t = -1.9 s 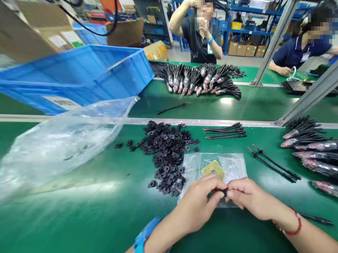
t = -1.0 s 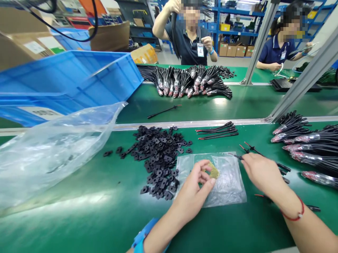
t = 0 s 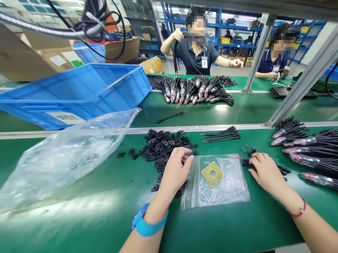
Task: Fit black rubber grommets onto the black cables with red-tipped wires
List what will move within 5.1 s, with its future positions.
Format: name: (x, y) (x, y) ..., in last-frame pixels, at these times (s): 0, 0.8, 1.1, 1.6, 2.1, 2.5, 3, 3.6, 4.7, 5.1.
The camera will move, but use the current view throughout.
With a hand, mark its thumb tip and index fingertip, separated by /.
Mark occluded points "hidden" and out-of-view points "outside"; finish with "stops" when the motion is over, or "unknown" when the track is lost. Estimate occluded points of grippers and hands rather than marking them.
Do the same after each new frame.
black cable with red-tipped wires: hidden hidden hidden (220, 137) (236, 163) (238, 169) (236, 171) (236, 170) (231, 171) (230, 170)
black rubber grommet: hidden hidden hidden hidden hidden (190, 164) (195, 164) (198, 160) (206, 161) (204, 164)
left hand: (191, 156)/(192, 155) (178, 166)/(181, 163) (179, 165)/(181, 165) (183, 163)/(187, 164) (181, 167)/(185, 166) (188, 168)/(194, 165) (194, 167)/(198, 166) (196, 163)/(203, 160) (207, 164)/(206, 163) (205, 166)/(207, 167)
right hand: (252, 168)/(250, 165) (237, 146)/(236, 144) (219, 141)/(218, 140) (223, 137)/(218, 135) (236, 166)/(224, 161) (235, 170)/(223, 165) (233, 171)/(222, 168) (232, 171)/(221, 166) (225, 170)/(217, 168) (225, 169)/(217, 169)

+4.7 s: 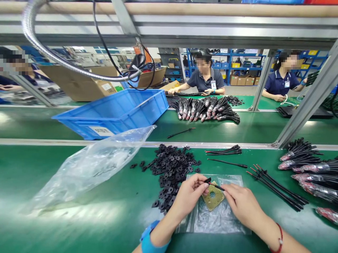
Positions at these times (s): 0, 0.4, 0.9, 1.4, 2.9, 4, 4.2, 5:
black cable with red-tipped wires: (232, 195) (231, 193) (230, 197) (233, 194) (236, 196) (236, 198) (234, 202) (238, 203)
black rubber grommet: (208, 181) (206, 184) (206, 184) (208, 182) (211, 184) (212, 184) (213, 184) (220, 199)
left hand: (208, 183)/(207, 183) (205, 186)/(208, 187) (206, 186)/(208, 187) (208, 186)/(210, 189) (213, 186)/(210, 190) (212, 188)/(214, 190) (213, 188)/(214, 186) (220, 202)/(222, 201)
right hand: (226, 193)/(218, 189) (225, 191)/(218, 191) (224, 195)/(215, 194) (228, 192)/(220, 189) (231, 193)/(225, 191) (230, 196)/(223, 193) (228, 198)/(221, 196) (228, 201)/(229, 212)

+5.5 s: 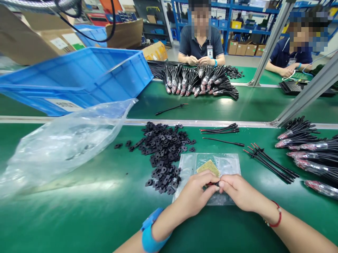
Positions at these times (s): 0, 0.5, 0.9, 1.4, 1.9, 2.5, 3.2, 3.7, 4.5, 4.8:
black cable with red-tipped wires: (235, 188) (234, 181) (237, 187) (272, 164) hidden hidden hidden hidden hidden hidden
black rubber grommet: (218, 184) (217, 175) (219, 180) (256, 155) hidden hidden hidden hidden hidden hidden
black cable with red-tipped wires: (224, 141) (224, 141) (224, 141) (224, 141) (225, 144) (223, 163) (234, 174) (229, 178) (235, 180) (235, 179)
black rubber grommet: hidden hidden hidden hidden hidden (191, 157) (205, 164) (206, 168) (211, 170) (214, 173)
left hand: (217, 187)/(222, 191) (217, 180)/(214, 176) (217, 183)/(220, 183) (196, 160)/(198, 154) (178, 157)/(179, 154) (192, 159)/(192, 155) (205, 169)/(207, 162) (205, 170)/(211, 167) (214, 171)/(211, 167) (214, 177)/(213, 176)
right hand: (219, 182)/(221, 195) (225, 180)/(220, 180) (222, 182)/(225, 190) (258, 158)/(257, 160) (233, 149)/(231, 146) (221, 160)/(213, 158) (228, 173)/(219, 170) (224, 178)/(217, 175) (226, 178)/(218, 173) (226, 178)/(224, 181)

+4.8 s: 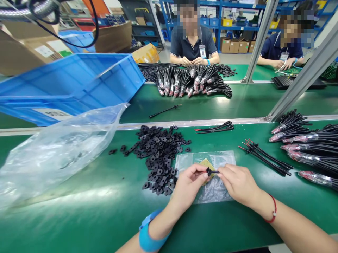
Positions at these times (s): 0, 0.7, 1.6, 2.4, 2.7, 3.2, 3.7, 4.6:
black cable with red-tipped wires: (228, 175) (230, 184) (227, 180) (239, 175) (265, 159) (270, 186) stops
black rubber grommet: (209, 171) (210, 180) (208, 177) (218, 169) (245, 155) (246, 182) stops
small bunch of black cables: (215, 129) (215, 129) (215, 129) (215, 129) (215, 129) (215, 129) (211, 148) (215, 147)
black rubber grommet: hidden hidden hidden hidden hidden hidden (187, 161) (194, 161)
left hand: (209, 174)/(207, 174) (210, 182)/(213, 184) (213, 181)/(210, 178) (202, 173)/(205, 165) (171, 164)/(172, 167) (176, 167)/(176, 168) (187, 165)/(193, 162) (195, 163)/(197, 157)
right hand: (221, 175)/(219, 178) (216, 183)/(219, 196) (219, 180)/(217, 183) (228, 170)/(226, 174) (252, 155)/(254, 159) (216, 146)/(214, 142) (212, 148)/(211, 149) (222, 168)/(215, 167)

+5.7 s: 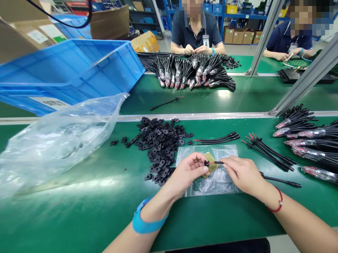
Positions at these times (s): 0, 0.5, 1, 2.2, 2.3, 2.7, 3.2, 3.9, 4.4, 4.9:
black cable with red-tipped wires: (275, 179) (275, 179) (275, 179) (275, 179) (275, 179) (275, 179) (266, 168) hidden hidden hidden
black rubber grommet: (253, 176) (253, 176) (253, 176) (253, 176) (253, 176) (253, 176) (251, 165) hidden hidden hidden
black cable with red-tipped wires: (232, 166) (234, 168) (231, 176) (235, 187) (243, 177) (274, 154) hidden hidden hidden hidden
black rubber grommet: (206, 164) (210, 168) (216, 175) (218, 178) (222, 167) (261, 143) hidden hidden hidden hidden
black cable with red-tipped wires: hidden hidden hidden hidden hidden hidden hidden hidden (218, 134) (225, 162)
left hand: (210, 168)/(204, 163) (214, 169)/(208, 168) (218, 180)/(215, 178) (214, 180)/(219, 180) (213, 175)/(217, 167) (191, 153)/(192, 151) (185, 153)/(185, 150) (170, 152)/(176, 153) (180, 149)/(188, 143) (181, 146)/(184, 146)
right hand: (226, 166)/(219, 164) (226, 170)/(219, 169) (222, 176)/(226, 190) (219, 179)/(222, 190) (228, 170)/(228, 176) (266, 150)/(264, 150) (255, 163)/(254, 164) (219, 146)/(218, 145) (216, 135)/(214, 134) (227, 165)/(214, 156)

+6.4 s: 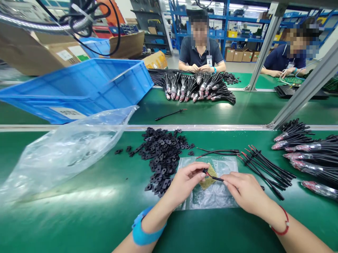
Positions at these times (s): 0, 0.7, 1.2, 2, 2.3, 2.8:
black cable with red-tipped wires: (232, 183) (236, 182) (236, 176) (233, 186) (234, 186) (234, 192)
black rubber grommet: (205, 171) (208, 173) (209, 175) (212, 179) (214, 183) (217, 188)
left hand: (206, 175)/(209, 168) (208, 178)/(210, 171) (212, 177)/(210, 173) (215, 183)/(209, 180) (217, 187)/(212, 182) (215, 192)/(217, 192)
right hand: (227, 183)/(220, 183) (231, 181)/(224, 181) (234, 177)/(226, 174) (226, 185)/(220, 184) (224, 185)/(222, 189) (219, 187)/(223, 202)

